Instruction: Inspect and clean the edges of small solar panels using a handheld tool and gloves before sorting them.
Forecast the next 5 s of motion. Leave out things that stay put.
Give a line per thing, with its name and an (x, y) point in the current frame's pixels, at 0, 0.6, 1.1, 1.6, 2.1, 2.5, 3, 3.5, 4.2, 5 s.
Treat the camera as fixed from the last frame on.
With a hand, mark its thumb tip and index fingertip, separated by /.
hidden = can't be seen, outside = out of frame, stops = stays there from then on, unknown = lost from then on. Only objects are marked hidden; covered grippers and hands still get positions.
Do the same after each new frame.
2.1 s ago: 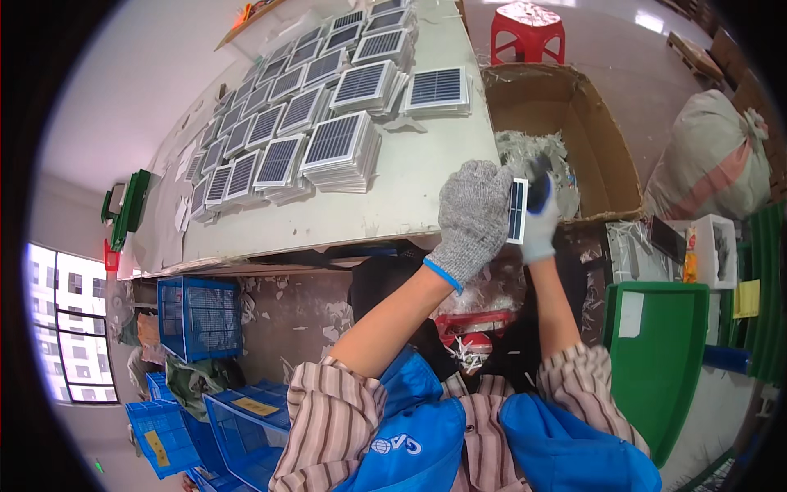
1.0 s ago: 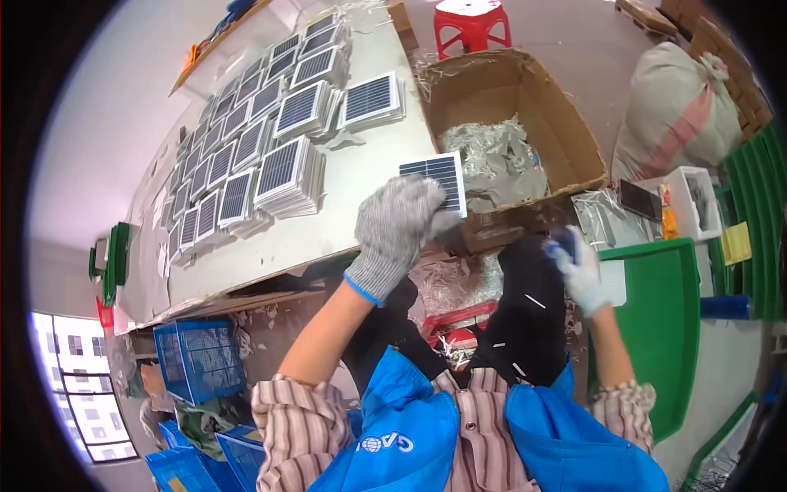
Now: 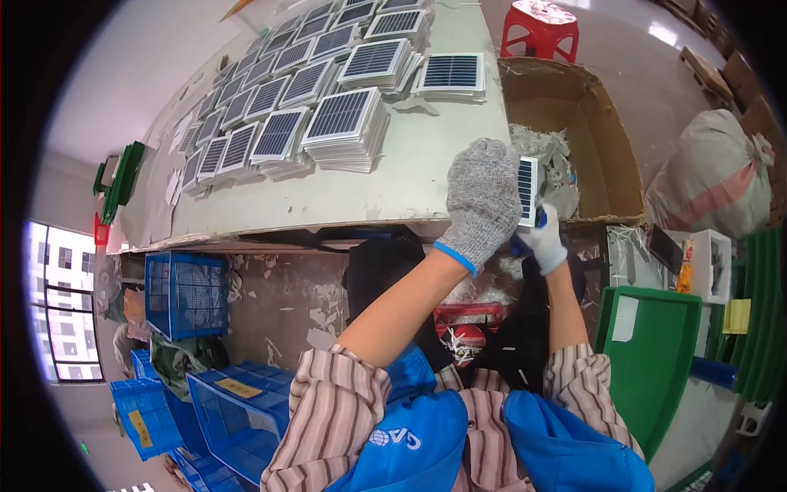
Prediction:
blue-handled knife: (531, 229) (531, 224) (531, 220) (530, 220) (530, 221) (523, 230) (535, 219) (538, 215) (547, 222) (558, 231)
right hand: (508, 218)/(508, 210) (519, 170)/(499, 159) (508, 220)/(508, 217) (537, 183)/(510, 169) (505, 223)/(506, 218) (509, 214)/(514, 201) (511, 220)/(513, 216) (515, 220)/(518, 215) (510, 188)/(514, 176) (533, 234)/(525, 239)

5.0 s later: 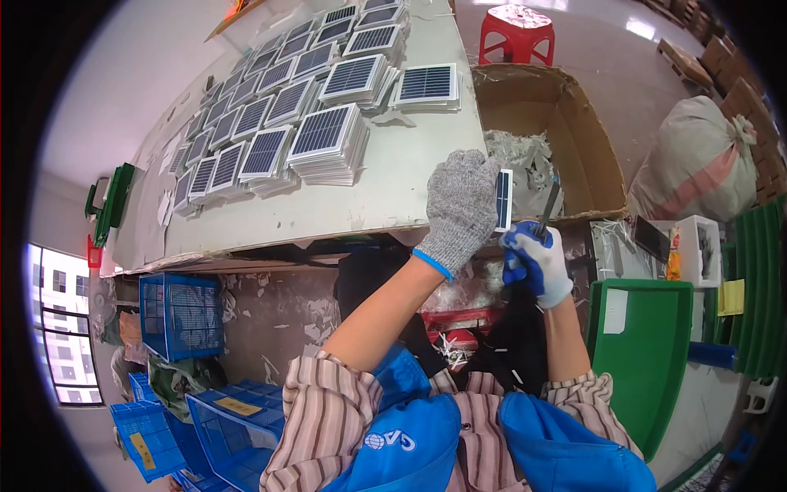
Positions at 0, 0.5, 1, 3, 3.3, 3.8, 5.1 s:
blue-handled knife: (541, 229) (526, 214) (658, 308) (511, 246) (510, 244) (502, 241) hidden
small solar panel: (488, 199) (506, 199) (632, 309) (617, 310) stops
small solar panel: (425, 84) (425, 84) (442, 75) (501, 202) (494, 200) stops
left hand: (487, 185)/(493, 167) (491, 174)/(493, 148) (427, 92)/(429, 76) (497, 190)/(494, 168) (495, 181)/(493, 162) (486, 184)/(481, 164) (498, 186)/(505, 169)
right hand: (516, 234)/(509, 238) (518, 224)/(515, 192) (646, 305)/(648, 310) (485, 244)/(489, 241) (491, 229)/(508, 216) (492, 217)/(490, 205) (493, 183)/(497, 177)

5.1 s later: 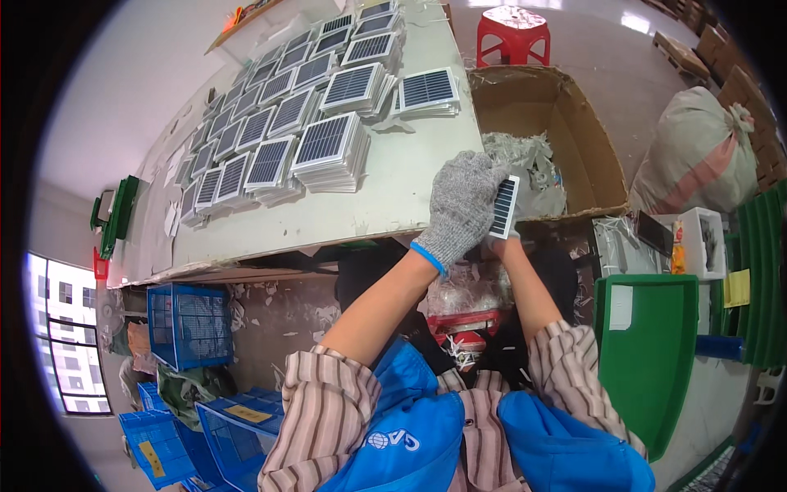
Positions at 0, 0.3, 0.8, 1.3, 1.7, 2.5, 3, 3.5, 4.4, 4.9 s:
blue-handled knife: hidden (513, 233) (515, 246) (535, 236) (554, 226) (657, 306) (594, 261) (498, 250) (520, 226) (520, 226)
small solar panel: (492, 204) (481, 199) (488, 201) (505, 206) (494, 203) (629, 304) (620, 307) stops
small solar panel: (427, 89) (427, 89) (427, 89) (427, 89) (427, 89) (451, 90) (509, 188) (495, 197) (493, 206) (489, 204)
left hand: (496, 188)/(503, 171) (487, 185)/(471, 165) (488, 186)/(487, 171) (497, 190)/(502, 173) (488, 187)/(498, 166) (438, 97)/(437, 88) (497, 201)/(493, 177) (485, 186)/(484, 172) (488, 192)/(486, 177) (495, 189)/(488, 173)
right hand: (493, 186)/(497, 180) (492, 227)/(492, 216) (485, 256)/(498, 241) (509, 186)/(492, 184) (537, 220)/(536, 203) (641, 299)/(644, 307) (586, 263)/(586, 256) (479, 256)/(481, 253) (493, 230)/(494, 224) (490, 215)/(501, 202)

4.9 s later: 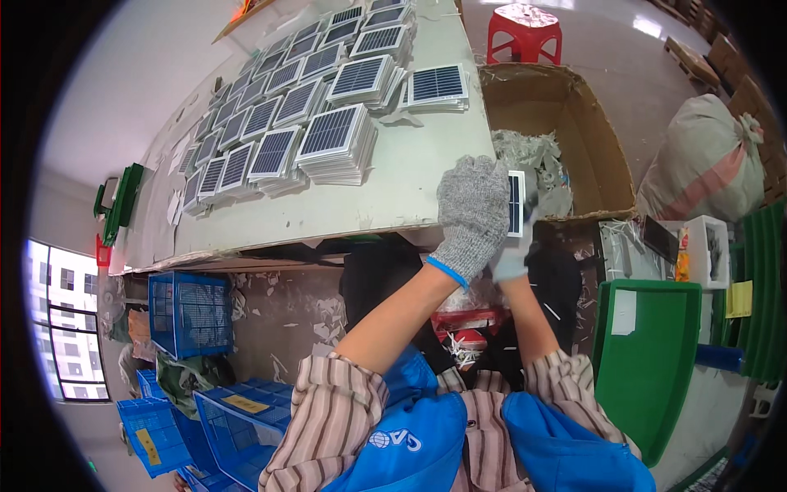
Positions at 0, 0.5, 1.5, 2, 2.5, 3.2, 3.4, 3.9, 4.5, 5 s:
blue-handled knife: (527, 225) (527, 225) (527, 224) (518, 241) (537, 206) (653, 314) (653, 286) (567, 243) (530, 224) (522, 242)
small solar panel: (498, 203) (495, 208) (493, 206) (492, 203) (500, 203) (632, 313) (624, 312) stops
small solar panel: (437, 84) (437, 84) (437, 84) (437, 84) (437, 84) (444, 82) (460, 159) (450, 154) (494, 201) (495, 199)
small solar panel: hidden hidden hidden hidden hidden hidden hidden (418, 154) (420, 182) (420, 182)
left hand: (503, 187)/(497, 170) (498, 191)/(492, 177) (495, 187)/(492, 169) (500, 185)/(495, 168) (501, 187)/(505, 167) (431, 89)/(440, 77) (438, 178)/(461, 158) (452, 187)/(452, 172) (502, 184)/(497, 168) (502, 177)/(496, 164)
right hand: (497, 213)/(508, 200) (502, 227)/(502, 220) (500, 224)/(500, 217) (501, 232)/(510, 217) (515, 206)/(528, 181) (639, 314)/(644, 321) (641, 293)/(647, 292) (555, 245)/(556, 235) (505, 224)/(509, 225) (493, 242)/(507, 224)

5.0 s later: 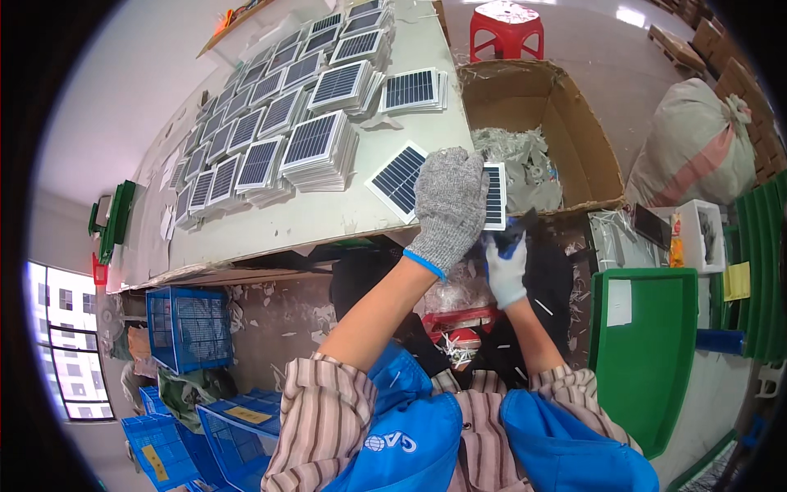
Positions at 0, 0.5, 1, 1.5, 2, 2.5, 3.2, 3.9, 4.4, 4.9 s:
blue-handled knife: (510, 239) (505, 215) (516, 216) (518, 208) (509, 234) (511, 217) (478, 276) (515, 222) (510, 242) (494, 259)
small solar panel: (480, 197) (472, 206) (481, 195) (483, 191) (478, 191) (477, 197) (483, 197) (480, 204) (486, 213) (486, 210)
small solar panel: (403, 181) (403, 181) (403, 181) (403, 181) (403, 181) (403, 181) (403, 181) (405, 173) (435, 134) (435, 134)
left hand: (484, 175)/(478, 163) (470, 178)/(454, 165) (487, 180)/(487, 165) (487, 179)/(487, 163) (487, 175)/(480, 160) (478, 180)/(471, 164) (484, 190)/(499, 172) (476, 184)/(470, 168) (488, 184)/(492, 168) (480, 182)/(483, 177)
right hand: (481, 240)/(494, 221) (484, 212)/(483, 204) (490, 217)/(493, 216) (494, 214)/(496, 211) (483, 230)/(498, 214) (490, 206)/(487, 199) (472, 279)/(472, 267) (493, 212)/(488, 202) (481, 243)/(483, 233) (470, 257)/(476, 254)

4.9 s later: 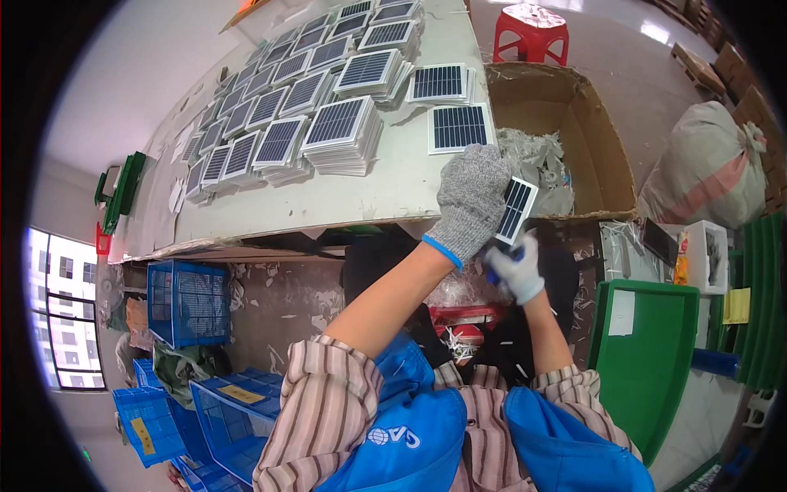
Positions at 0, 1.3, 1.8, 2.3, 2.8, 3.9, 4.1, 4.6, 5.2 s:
blue-handled knife: (507, 258) (670, 313) (607, 274) (488, 273) hidden hidden (524, 191) (520, 229) hidden
small solar panel: (507, 208) (642, 305) (624, 313) stops
small solar panel: (460, 128) (470, 170) (504, 200) (503, 198) (504, 208) (496, 186) (500, 190) (490, 197) (504, 198)
left hand: (500, 180)/(503, 176) (467, 184)/(464, 164) (493, 184)/(496, 163) (499, 182)/(505, 164) (512, 188)/(505, 169) (495, 176)/(500, 161) (500, 179)/(508, 162) (492, 189)/(480, 171) (497, 188)/(500, 170)
right hand: (483, 254)/(489, 251) (653, 305)/(656, 311) (595, 265)/(601, 264) (487, 263)/(491, 256) (518, 174)/(492, 167) (496, 181)/(513, 172) (497, 187)/(512, 180) (499, 230)/(500, 219) (496, 204)/(520, 188)

